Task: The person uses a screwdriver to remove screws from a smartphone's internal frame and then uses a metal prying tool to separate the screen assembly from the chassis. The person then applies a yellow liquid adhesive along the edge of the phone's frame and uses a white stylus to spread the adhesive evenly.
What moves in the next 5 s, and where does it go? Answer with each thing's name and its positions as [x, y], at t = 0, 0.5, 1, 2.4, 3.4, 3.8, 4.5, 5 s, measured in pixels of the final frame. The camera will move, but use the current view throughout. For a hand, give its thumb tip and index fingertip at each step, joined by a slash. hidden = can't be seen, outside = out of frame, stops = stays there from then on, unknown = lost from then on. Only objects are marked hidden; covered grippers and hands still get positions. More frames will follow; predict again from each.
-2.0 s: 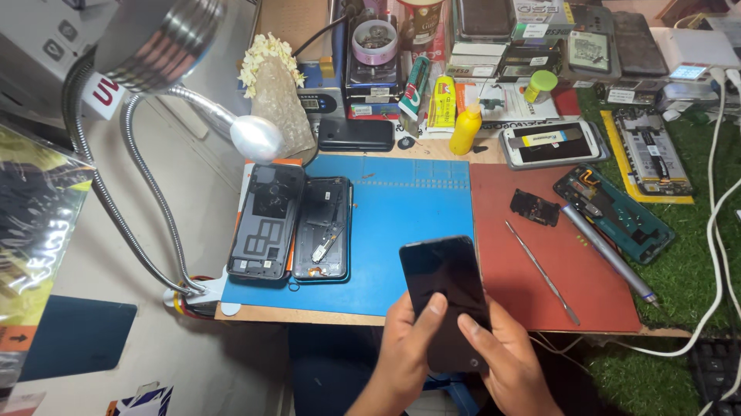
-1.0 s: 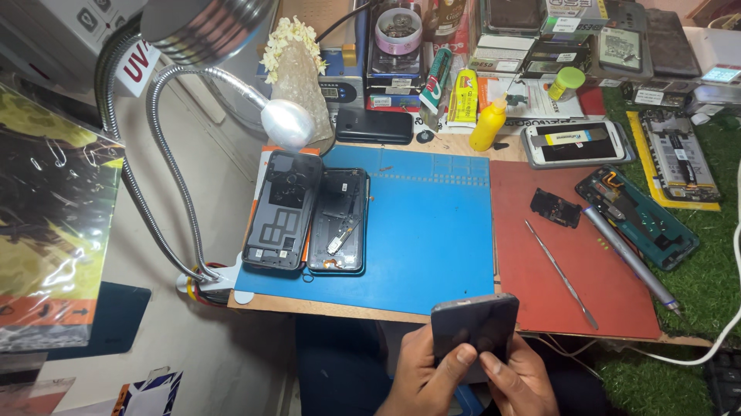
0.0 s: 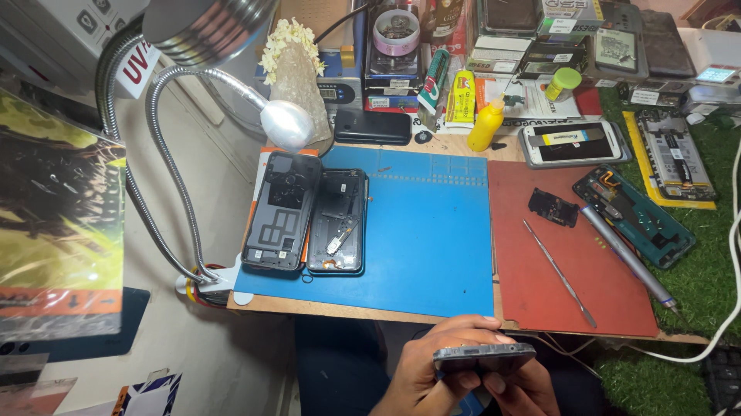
black smartphone: [484, 358] [444, 327] [442, 319] [463, 327] [454, 314] [434, 260] [447, 263] [452, 267]
yellow needle-tip squeeze bottle: [485, 125] [485, 125] [485, 125] [485, 125] [485, 125] [485, 125] [548, 152] [560, 302]
left hand: [480, 371]/[495, 349] [418, 313]/[453, 302] [409, 304]/[445, 293] [467, 365]/[463, 304] [452, 330]/[461, 289] [434, 264]/[451, 239] [448, 267]/[458, 249] [453, 273]/[465, 252]
right hand: [497, 377]/[481, 344] [524, 363]/[481, 333] [524, 376]/[483, 333] [515, 345]/[491, 323] [500, 344]/[486, 320] [516, 198]/[540, 162] [554, 165]/[545, 127] [557, 319]/[568, 269]

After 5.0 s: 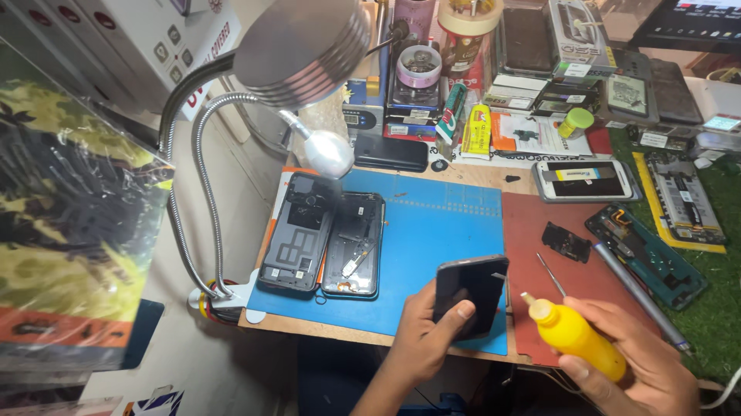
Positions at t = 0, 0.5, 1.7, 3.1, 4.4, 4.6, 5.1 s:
yellow needle-tip squeeze bottle: [577, 339] [573, 344] [582, 342] [613, 326] [623, 323] [623, 324] [609, 321]
right hand: [570, 354]/[581, 305] [562, 355]/[576, 309] [568, 357]/[580, 310] [611, 344]/[598, 283] [620, 340]/[603, 282] [624, 342]/[606, 283] [609, 339]/[592, 280]

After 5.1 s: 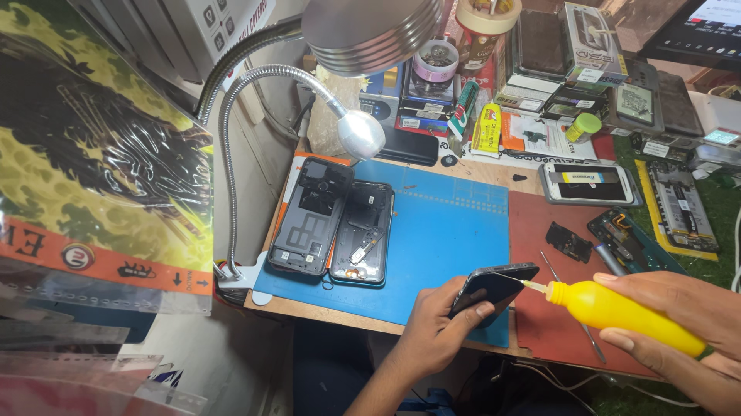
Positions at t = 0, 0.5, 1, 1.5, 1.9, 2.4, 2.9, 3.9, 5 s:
black smartphone: [492, 290] [492, 292] [494, 292] [494, 292] [495, 292] [494, 293] [495, 291] [477, 287] [484, 282]
yellow needle-tip squeeze bottle: [625, 317] [617, 315] [614, 315] [614, 316] [613, 318] [616, 319] [630, 318] [504, 161] [506, 159]
left hand: [487, 306]/[494, 285] [489, 308]/[494, 290] [489, 307]/[491, 297] [488, 307]/[491, 296] [490, 307]/[492, 295] [488, 308]/[492, 294] [489, 306]/[491, 297] [477, 290]/[481, 268] [482, 286]/[488, 261]
right hand: [617, 335]/[604, 278] [612, 334]/[596, 274] [607, 333]/[593, 273] [606, 337]/[592, 275] [605, 338]/[592, 278] [609, 336]/[595, 278] [619, 337]/[610, 280] [501, 168]/[518, 144] [524, 1]/outside

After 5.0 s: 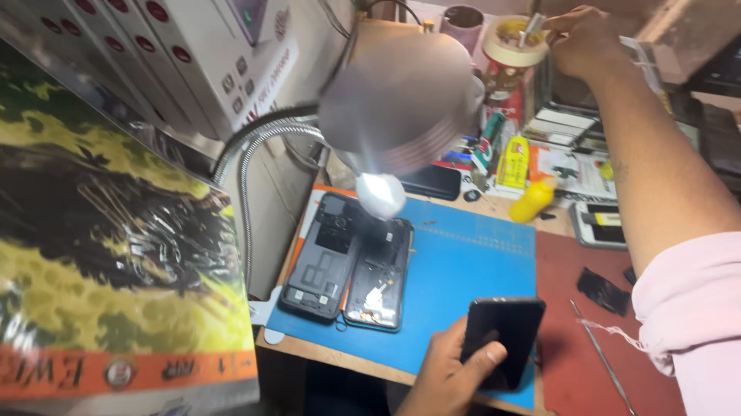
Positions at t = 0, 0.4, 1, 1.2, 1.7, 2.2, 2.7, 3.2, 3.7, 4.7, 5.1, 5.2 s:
black smartphone: [502, 342] [505, 340] [500, 339] [487, 336] [475, 332] [470, 331] [525, 370] [509, 357] [469, 322] [471, 304] stops
silver-white craft knife: hidden hidden hidden [702, 179] [595, 342] [554, 368] [619, 321] [574, 292] [524, 252] [573, 351] [579, 377] [573, 376]
left hand: [500, 348]/[507, 317] [503, 348]/[510, 317] [498, 347]/[507, 318] [490, 339]/[502, 318] [471, 322]/[488, 306] [462, 344]/[454, 297] outside/[510, 353] [442, 335]/[457, 308] [460, 325]/[460, 298] [468, 314]/[453, 287] [470, 314]/[449, 283] [475, 316]/[447, 272]
right hand: [553, 32]/[543, 21] [532, 43]/[534, 22] [649, 50]/[645, 40] [716, 185]/[706, 173] [595, 338]/[609, 311] [519, 367]/[537, 371] [575, 351]/[595, 340] [539, 308]/[554, 290] [489, 271]/[512, 266] [586, 346]/[563, 342] [557, 357]/[552, 348] [549, 360]/[542, 344]

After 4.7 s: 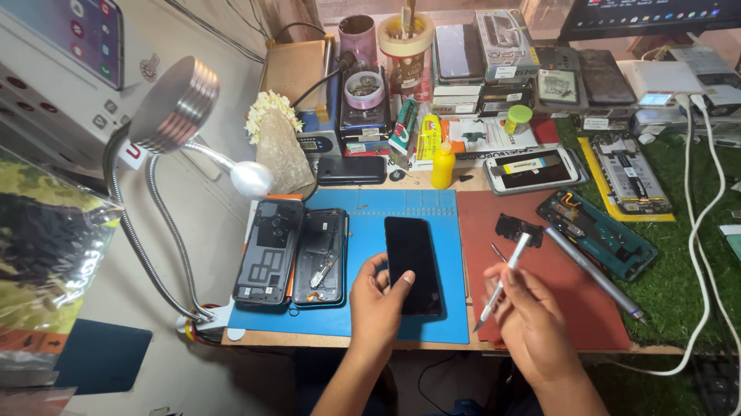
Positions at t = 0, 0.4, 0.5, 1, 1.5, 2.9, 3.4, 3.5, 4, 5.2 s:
black smartphone: [413, 266] [412, 265] [414, 264] [412, 266] [412, 265] [420, 277] stops
silver-white craft knife: [501, 283] [518, 307] [513, 308] [514, 317] [518, 322] [507, 344] [468, 364] [466, 365] [473, 364] [476, 363]
left hand: [410, 275]/[398, 256] [412, 275]/[393, 253] [415, 275]/[387, 243] [418, 280]/[386, 231] [422, 279]/[391, 220] [443, 233]/[423, 218] [442, 233]/[423, 217] [442, 233]/[424, 219] [441, 233]/[422, 217] [429, 229]/[411, 219]
right hand: [510, 275]/[493, 278] [496, 294]/[493, 288] [490, 299]/[485, 287] [485, 304]/[478, 300] [485, 318]/[480, 304] [469, 326]/[470, 321] [453, 342]/[458, 334] [452, 342]/[457, 335] [459, 340]/[463, 331] [448, 335]/[456, 329]

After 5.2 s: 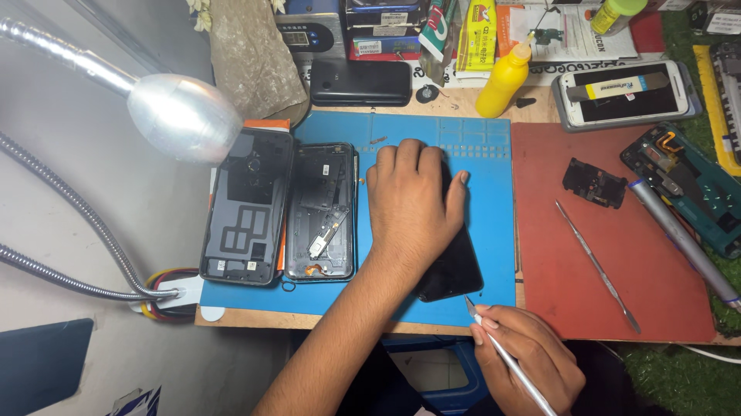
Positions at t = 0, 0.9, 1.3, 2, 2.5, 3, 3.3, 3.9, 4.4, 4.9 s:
black smartphone: [447, 248] [449, 249] [449, 249] [448, 248] [436, 233] [429, 233] [445, 256] [575, 361] [522, 312] [480, 300]
silver-white craft knife: [513, 364] [499, 367] [500, 365] [509, 366] [527, 374] [545, 377] [570, 405] outside outside [698, 320]
left hand: [463, 179]/[438, 163] [461, 179]/[440, 160] [460, 180]/[440, 161] [465, 180]/[443, 159] [442, 265]/[468, 235] [442, 249]/[466, 239] [435, 266]/[452, 255] [545, 374]/[547, 340] [515, 327]/[494, 309] [498, 314]/[481, 293]
right hand: [475, 321]/[490, 319] [473, 323]/[480, 324] [477, 326]/[478, 324] [480, 327]/[485, 322] [486, 329]/[490, 322] [494, 338]/[500, 332] [509, 358]/[520, 353] outside/[716, 404] [653, 386]/[643, 363] [558, 331]/[553, 306]

